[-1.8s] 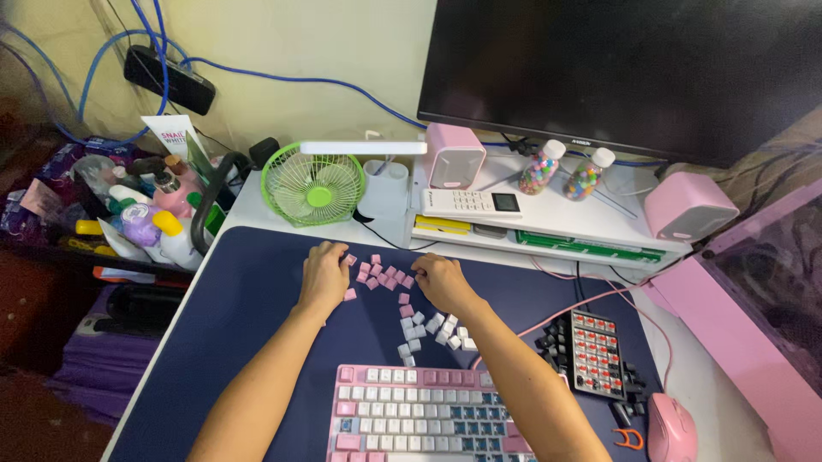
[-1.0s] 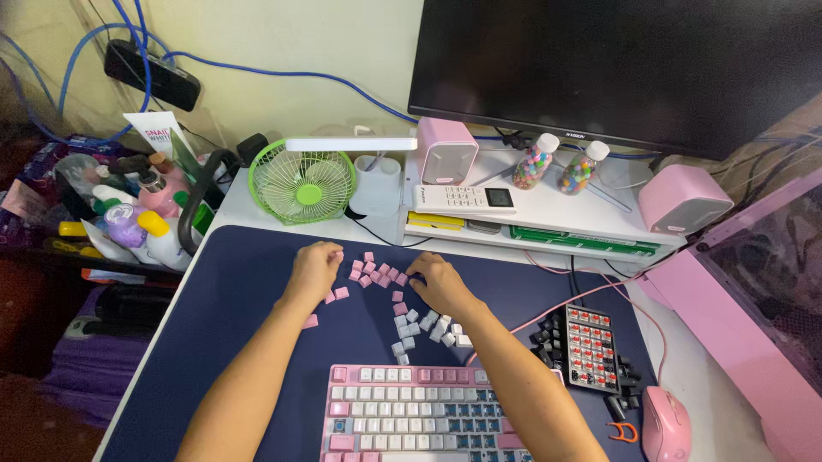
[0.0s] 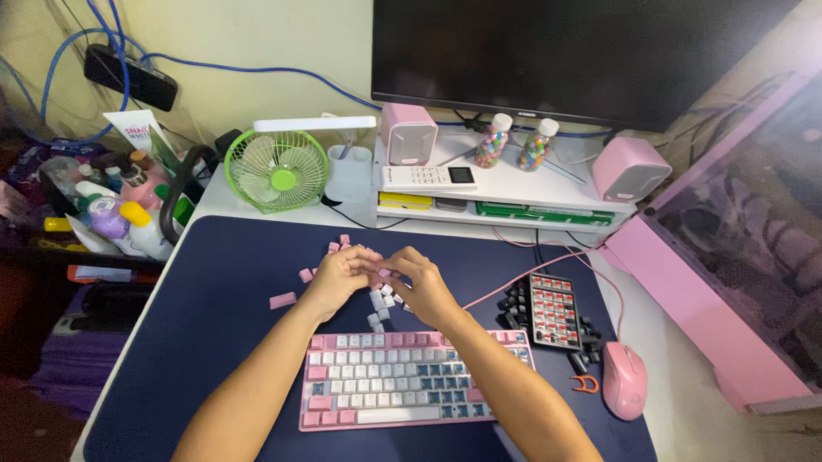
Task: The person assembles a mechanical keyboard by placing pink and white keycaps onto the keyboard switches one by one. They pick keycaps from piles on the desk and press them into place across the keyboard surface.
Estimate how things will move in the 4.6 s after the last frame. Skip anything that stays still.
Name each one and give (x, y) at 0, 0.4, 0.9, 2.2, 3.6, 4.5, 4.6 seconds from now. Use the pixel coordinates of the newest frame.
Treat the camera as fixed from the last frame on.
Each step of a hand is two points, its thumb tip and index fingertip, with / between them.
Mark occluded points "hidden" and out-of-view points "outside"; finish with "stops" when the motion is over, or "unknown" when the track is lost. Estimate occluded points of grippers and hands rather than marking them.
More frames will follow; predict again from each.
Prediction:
pink keycap: (383, 272) (418, 295) (496, 338) (532, 368) hidden hidden hidden
left hand: (373, 279)/(380, 263) (409, 292)/(416, 282) (483, 343)/(487, 329) (521, 370)/(521, 367) (478, 339)/(479, 333) (348, 267)/(358, 254) (347, 266)/(357, 253)
right hand: (387, 282)/(379, 265) (416, 298)/(421, 290) (490, 341)/(493, 337) (525, 370)/(524, 359) (492, 335)/(488, 326) (379, 267)/(381, 254) (378, 268)/(380, 256)

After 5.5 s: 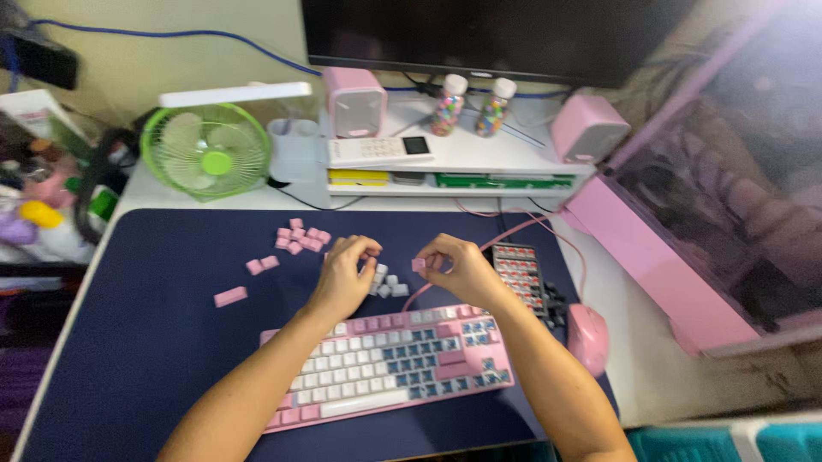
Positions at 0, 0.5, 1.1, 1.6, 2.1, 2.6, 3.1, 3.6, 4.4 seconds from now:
pink keycap: (419, 264) (491, 317) (490, 320) (489, 319) (489, 321) (487, 321) (488, 321) hidden hidden
left hand: (373, 261)/(376, 252) (473, 327)/(479, 319) (471, 332)/(485, 327) (473, 332)/(484, 327) (474, 335)/(484, 330) (464, 321)/(480, 316) (481, 337)/(479, 320) (483, 336)/(483, 317) (482, 327)/(483, 321)
right hand: (420, 272)/(418, 262) (496, 328)/(491, 315) (495, 328)/(489, 316) (490, 323)/(488, 315) (491, 323)/(488, 318) (493, 320)/(491, 314) (491, 332)/(487, 317) (487, 327)/(494, 319) (489, 326)/(496, 315)

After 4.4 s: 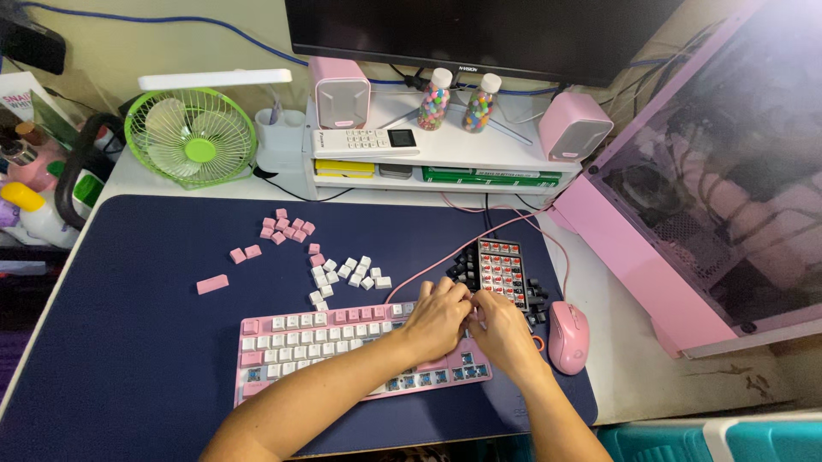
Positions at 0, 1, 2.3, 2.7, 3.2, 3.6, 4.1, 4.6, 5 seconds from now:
orange keycap puller: (537, 343) hidden (479, 305) (467, 300) (458, 308) (456, 305) (460, 309) (467, 306) hidden
left hand: (464, 321)/(465, 316) (462, 323)/(470, 311) (470, 324)/(467, 332) (454, 308)/(457, 305) (454, 321)/(455, 307) (456, 321)/(465, 297) (460, 326)/(476, 299) (467, 327)/(474, 291) (468, 324)/(468, 298)
right hand: (470, 320)/(478, 310) (524, 350)/(529, 347) (485, 300)/(487, 310) (468, 312)/(481, 316) (458, 315)/(457, 310) (460, 315)/(456, 308) (459, 317)/(460, 316) (460, 312)/(460, 308) (466, 308)/(468, 306)

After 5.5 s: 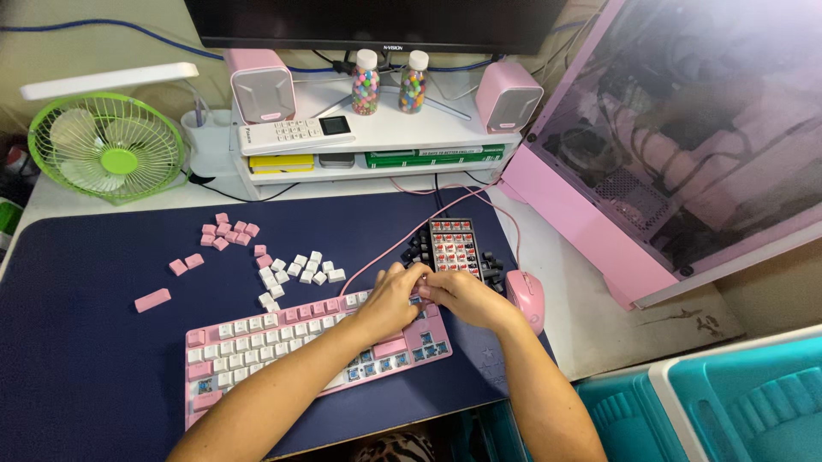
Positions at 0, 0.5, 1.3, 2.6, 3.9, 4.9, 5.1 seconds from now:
left hand: (426, 307)/(433, 280) (422, 309)/(433, 276) (423, 304)/(433, 274) (432, 299)/(433, 286) (425, 286)/(423, 277) (419, 286)/(415, 279) (418, 285)/(415, 281)
right hand: (423, 293)/(426, 296) (423, 297)/(422, 295) (419, 298)/(418, 293) (435, 275)/(438, 286) (430, 291)/(426, 273) (428, 295)/(425, 283) (427, 294)/(425, 287)

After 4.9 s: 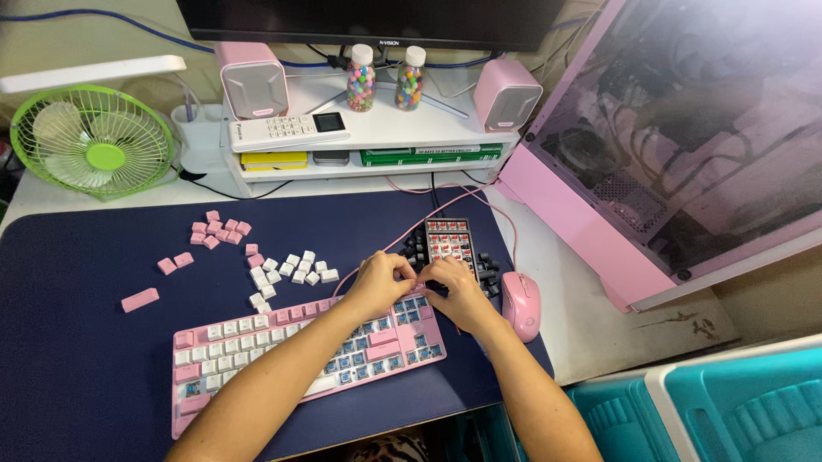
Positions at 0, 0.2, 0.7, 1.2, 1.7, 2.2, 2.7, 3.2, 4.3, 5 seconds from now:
pink keycap: hidden hidden hidden hidden hidden hidden hidden (251, 228) (394, 296) (411, 304)
left hand: (414, 286)/(411, 279) (413, 285)/(411, 280) (410, 289)/(409, 283) (407, 284)/(412, 281) (387, 278)/(399, 265) (275, 246)/(275, 237) (218, 241)/(220, 216) (222, 238)/(222, 214) (388, 312)/(389, 296) (406, 314)/(407, 304)
right hand: (424, 295)/(421, 283) (423, 294)/(421, 288) (419, 295)/(422, 290) (430, 293)/(423, 282) (402, 277)/(399, 272) (304, 254)/(296, 248) (263, 234)/(260, 222) (257, 237)/(254, 224) (402, 310)/(400, 292) (415, 314)/(412, 303)

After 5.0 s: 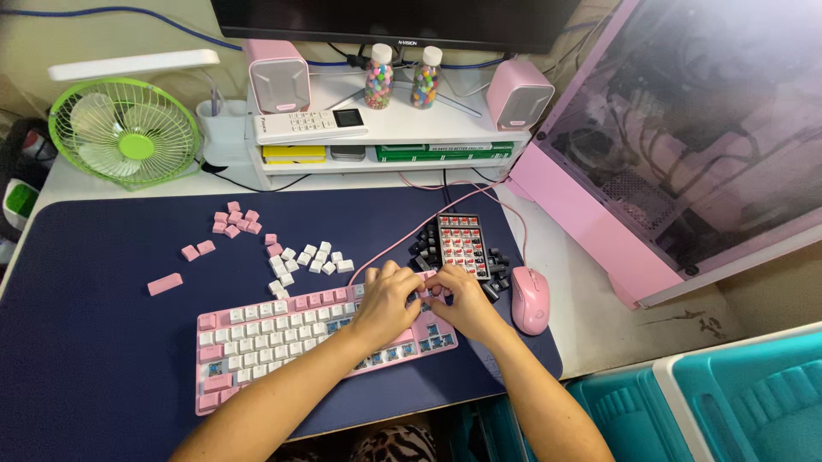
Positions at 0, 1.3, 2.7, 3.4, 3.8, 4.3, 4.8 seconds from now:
pink keycap: hidden hidden hidden (265, 215) (310, 218) (409, 281) (419, 291)
left hand: (420, 301)/(421, 292) (417, 295)/(419, 296) (242, 220)/(246, 206) (242, 219)/(245, 200) (298, 233)/(296, 215) (396, 296)/(396, 281) (407, 306)/(407, 293)
right hand: (428, 302)/(426, 291) (430, 298)/(431, 296) (277, 231)/(270, 225) (272, 222)/(268, 211) (315, 229)/(312, 216) (418, 296)/(416, 281) (428, 305)/(421, 293)

